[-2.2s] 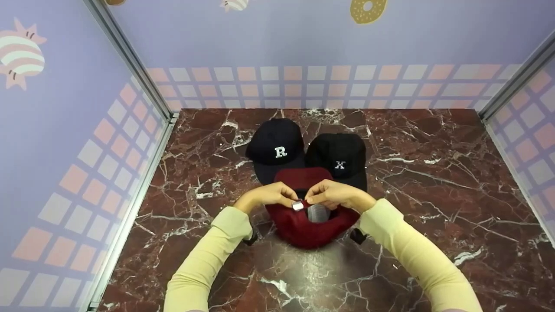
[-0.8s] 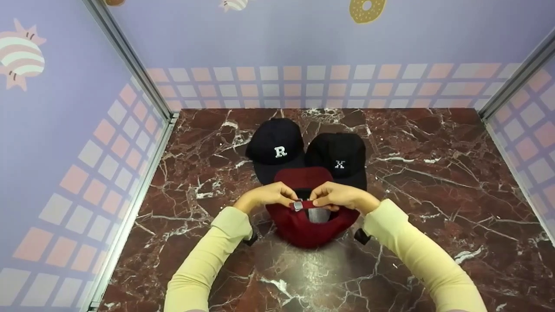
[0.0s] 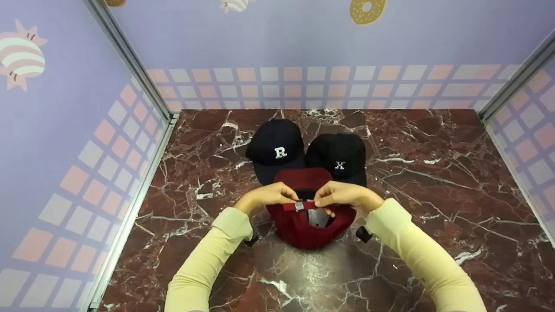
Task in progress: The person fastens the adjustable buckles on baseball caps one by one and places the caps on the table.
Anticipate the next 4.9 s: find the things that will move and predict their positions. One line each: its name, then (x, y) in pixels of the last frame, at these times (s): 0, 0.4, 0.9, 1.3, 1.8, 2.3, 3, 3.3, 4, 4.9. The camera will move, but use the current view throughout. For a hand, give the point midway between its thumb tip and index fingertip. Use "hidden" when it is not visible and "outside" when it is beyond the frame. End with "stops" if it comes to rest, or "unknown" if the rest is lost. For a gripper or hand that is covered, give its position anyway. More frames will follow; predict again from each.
left hand: (294, 201) (295, 201) (298, 201) (297, 201) (298, 199) (302, 206) (299, 208) (295, 198) (273, 193) (273, 208)
right hand: (313, 204) (310, 204) (307, 204) (313, 204) (313, 204) (311, 205) (312, 202) (318, 193) (338, 186) (337, 200)

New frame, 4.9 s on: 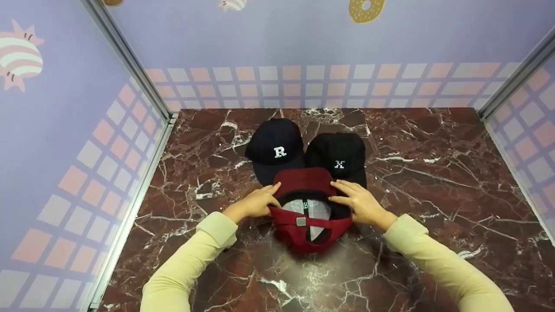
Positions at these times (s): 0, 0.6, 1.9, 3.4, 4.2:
red Colorado baseball cap: (309, 211) (310, 210) (313, 191) (308, 207) (309, 218)
left hand: (273, 208) (276, 201) (281, 173) (278, 181) (280, 180)
right hand: (337, 199) (336, 196) (343, 176) (311, 163) (304, 181)

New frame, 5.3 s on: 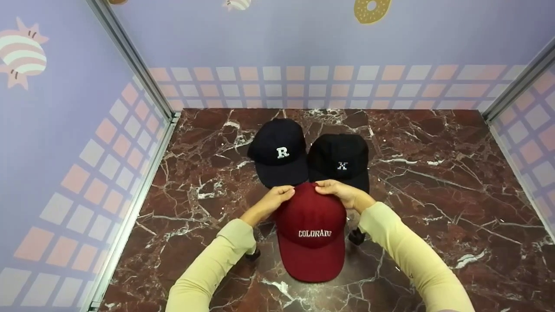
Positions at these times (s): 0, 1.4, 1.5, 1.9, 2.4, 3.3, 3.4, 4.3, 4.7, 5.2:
red Colorado baseball cap: (310, 230) (310, 228) (310, 228) (310, 231) (309, 225) (303, 207) (304, 206) (302, 201) stops
left hand: (295, 190) (282, 195) (280, 201) (278, 205) (277, 196) (270, 175) (270, 174) (272, 163) (270, 162) (260, 154)
right hand: (308, 187) (333, 190) (334, 194) (338, 202) (336, 198) (330, 175) (330, 174) (325, 170) (326, 172) (329, 169)

